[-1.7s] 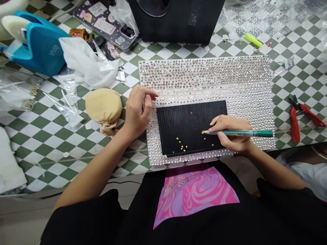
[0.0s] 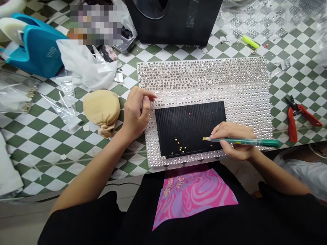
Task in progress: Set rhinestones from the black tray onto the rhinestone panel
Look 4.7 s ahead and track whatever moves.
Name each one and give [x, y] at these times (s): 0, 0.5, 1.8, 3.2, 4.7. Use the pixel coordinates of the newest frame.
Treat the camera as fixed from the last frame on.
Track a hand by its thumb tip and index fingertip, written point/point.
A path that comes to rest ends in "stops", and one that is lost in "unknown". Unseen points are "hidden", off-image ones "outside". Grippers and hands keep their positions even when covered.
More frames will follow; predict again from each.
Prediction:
green rhinestone picker pen with yellow tip: [241, 142] [242, 145] [262, 122] [264, 97] [229, 138]
small gold-backed rhinestone: [203, 140] [205, 140] [218, 114] [229, 86] hidden
left hand: [148, 97]/[157, 101] [148, 97]/[157, 101] [147, 96]/[157, 101] [145, 95]/[154, 98] [146, 96]/[151, 92]
right hand: [220, 142]/[211, 143] [221, 145]/[214, 144] [237, 118]/[232, 114] [244, 92]/[239, 86] [210, 138]/[202, 136]

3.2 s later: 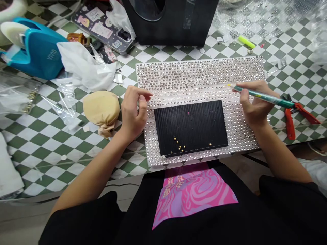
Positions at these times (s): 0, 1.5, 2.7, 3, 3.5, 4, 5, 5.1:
green rhinestone picker pen with yellow tip: [261, 96] [227, 136] [220, 149] [261, 115] [257, 93] [257, 94] [245, 156] [243, 156]
small gold-backed rhinestone: [184, 146] [184, 146] [189, 141] [217, 105] [225, 86] hidden hidden hidden
left hand: [144, 95]/[153, 98] [146, 96]/[150, 92] [145, 96]/[151, 93] stops
right hand: [241, 91]/[236, 85] [208, 137]/[201, 135] [204, 147]/[196, 144] [236, 110]/[231, 106] [241, 90]/[235, 86] [241, 91]/[236, 85] [225, 152]/[218, 149] [224, 151]/[217, 148]

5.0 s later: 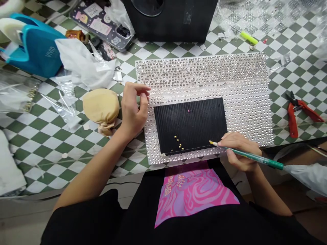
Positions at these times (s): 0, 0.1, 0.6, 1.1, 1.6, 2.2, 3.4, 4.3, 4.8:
green rhinestone picker pen with yellow tip: [246, 154] [245, 154] [245, 151] [282, 124] [262, 88] [269, 91] [207, 151] stops
small gold-backed rhinestone: [209, 142] [208, 140] [207, 138] [234, 109] [229, 82] hidden hidden hidden hidden
right hand: [226, 150]/[219, 147] [225, 149]/[218, 146] [225, 147]/[218, 142] [254, 116]/[251, 110] [243, 85]/[238, 81] [249, 86]/[244, 80] [190, 150]/[183, 149] stops

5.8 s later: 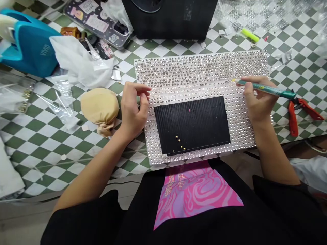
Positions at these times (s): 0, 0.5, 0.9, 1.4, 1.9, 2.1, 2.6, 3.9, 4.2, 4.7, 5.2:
green rhinestone picker pen with yellow tip: [263, 88] [260, 105] [211, 146] [205, 148] [208, 145] [210, 144] [206, 143] [229, 136] [233, 132] [218, 136] [219, 135]
left hand: [145, 93]/[152, 91] [146, 92]/[152, 92] [146, 94]/[151, 90] [147, 94]/[151, 91] [147, 94]/[152, 90] [146, 94]/[151, 90] [182, 141]/[184, 140] [184, 129]/[183, 130] [187, 126]/[189, 125] [153, 93]/[163, 93] [148, 92]/[158, 93]
right hand: [247, 84]/[240, 80] [236, 101]/[234, 87] [192, 144]/[186, 145] [188, 146]/[180, 145] [190, 143]/[183, 143] [192, 142]/[181, 139] [200, 140]/[188, 135] [212, 129]/[215, 116] [214, 125]/[215, 116] [200, 130]/[197, 124] [200, 132]/[197, 130]

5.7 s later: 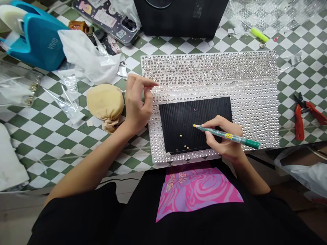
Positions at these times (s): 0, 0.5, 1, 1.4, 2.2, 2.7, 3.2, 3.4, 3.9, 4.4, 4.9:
green rhinestone picker pen with yellow tip: [226, 135] [239, 134] [290, 81] [283, 86] [281, 101] [211, 144] [218, 142] [216, 144] [227, 142] [293, 83] [288, 83]
small gold-backed rhinestone: [194, 125] [199, 123] [247, 76] [243, 81] hidden hidden hidden hidden hidden hidden hidden
small gold-backed rhinestone: [180, 136] [180, 136] [180, 136] [180, 136] [180, 136] [180, 136] [180, 136] [180, 136] [189, 134] [250, 80] [245, 81]
left hand: [149, 87]/[159, 87] [136, 78]/[141, 75] [140, 83]/[134, 67] [142, 88]/[137, 69] [142, 88]/[139, 71] [144, 87]/[139, 71] stops
right hand: [205, 132]/[203, 130] [215, 129]/[214, 125] [267, 80]/[261, 75] [257, 84]/[256, 80] [248, 97]/[247, 91] [193, 142]/[189, 142] [198, 140]/[194, 142] [197, 141]/[193, 142] [203, 140]/[200, 141] [266, 84]/[263, 79] [261, 82]/[258, 80]

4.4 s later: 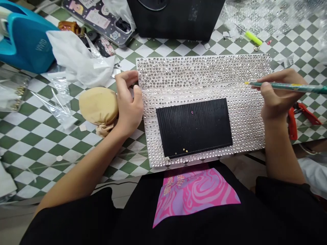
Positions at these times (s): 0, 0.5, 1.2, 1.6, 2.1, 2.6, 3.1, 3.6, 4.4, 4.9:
green rhinestone picker pen with yellow tip: [286, 86] [282, 87] [277, 110] [222, 159] [222, 160] [223, 159] [222, 160] [222, 159] [285, 86] [283, 88]
small gold-backed rhinestone: [187, 150] [187, 150] [187, 150] [187, 150] [187, 150] [187, 150] [187, 150] [189, 147] [245, 83] [244, 83]
right hand: [261, 87]/[258, 82] [257, 85]/[253, 83] [243, 104]/[241, 99] [202, 157]/[197, 159] [201, 156]/[198, 160] [202, 153]/[197, 156] [202, 153]/[198, 156] [203, 154]/[198, 157] [261, 83]/[257, 81] [258, 85]/[255, 82]

